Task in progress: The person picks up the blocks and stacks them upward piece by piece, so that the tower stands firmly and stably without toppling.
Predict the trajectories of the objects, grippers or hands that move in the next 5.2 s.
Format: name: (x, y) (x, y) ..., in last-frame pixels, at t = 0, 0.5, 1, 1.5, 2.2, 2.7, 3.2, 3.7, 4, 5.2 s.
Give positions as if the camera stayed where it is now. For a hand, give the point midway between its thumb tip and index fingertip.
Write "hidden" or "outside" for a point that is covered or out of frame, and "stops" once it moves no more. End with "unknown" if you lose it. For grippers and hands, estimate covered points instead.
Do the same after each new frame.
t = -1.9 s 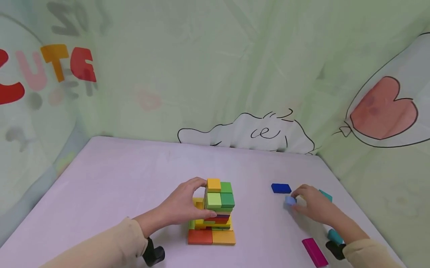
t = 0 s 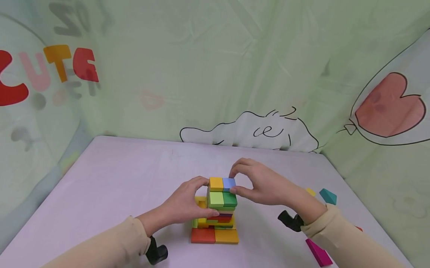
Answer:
yellow square block: (310, 191) (309, 192) (309, 193) (292, 208) (276, 213) (227, 199) (218, 196) stops
right hand: (241, 186) (286, 177) (320, 194) (302, 210) (285, 215) (240, 200) (230, 198) (222, 189) (222, 191) (244, 180)

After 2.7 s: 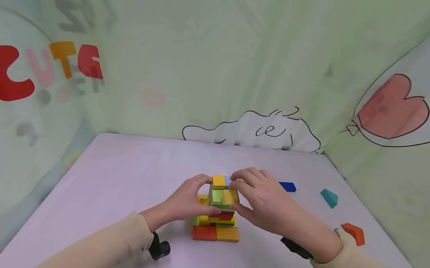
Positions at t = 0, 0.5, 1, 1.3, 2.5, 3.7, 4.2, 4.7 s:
yellow square block: (230, 197) (221, 194) stops
teal square block: (341, 235) (341, 235) (341, 235) (341, 235) hidden (320, 229) (291, 202) (240, 193)
right hand: (243, 199) (233, 197) (225, 187) (224, 189) (247, 179) (331, 233) (301, 207) (252, 198)

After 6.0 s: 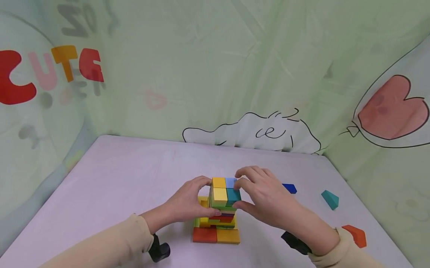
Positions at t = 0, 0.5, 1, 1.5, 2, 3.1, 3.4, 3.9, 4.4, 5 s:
dark blue rectangular block: (290, 188) (290, 188) (290, 188) (290, 188) (290, 188) (287, 189) (281, 197) (271, 179) (229, 177) (225, 179)
right hand: (246, 200) (250, 204) (244, 191) (241, 192) (241, 191) (301, 191) (296, 199) (286, 186) (248, 182) (243, 183)

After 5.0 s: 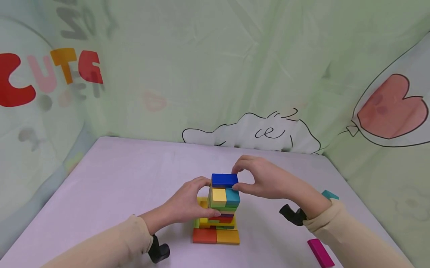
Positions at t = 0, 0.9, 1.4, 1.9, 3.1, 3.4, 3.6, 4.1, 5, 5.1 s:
magenta rectangular block: (321, 253) (321, 253) (321, 253) (315, 250) (289, 225) (256, 200) (234, 193) (227, 192) stops
right hand: (242, 183) (248, 178) (303, 212) (322, 252) (304, 230) (274, 205) (255, 197) (249, 195) (234, 185) (233, 186)

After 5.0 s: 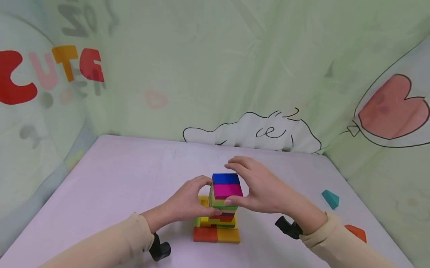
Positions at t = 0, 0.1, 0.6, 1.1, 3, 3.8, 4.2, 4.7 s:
teal triangular block: (331, 199) (331, 199) (331, 199) (331, 199) hidden (228, 172) (225, 174) (224, 175)

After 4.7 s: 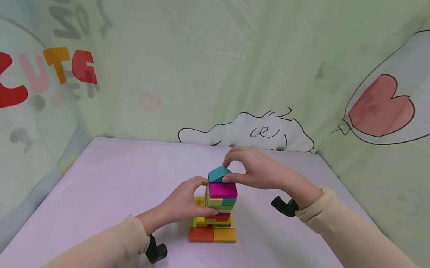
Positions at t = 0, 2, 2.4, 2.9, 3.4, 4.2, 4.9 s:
orange triangular block: hidden (342, 228) (296, 226) (288, 223) (242, 188) (224, 186) (224, 185)
right hand: (234, 176) (347, 228) (308, 226) (300, 224) (257, 191) (239, 189) (235, 180)

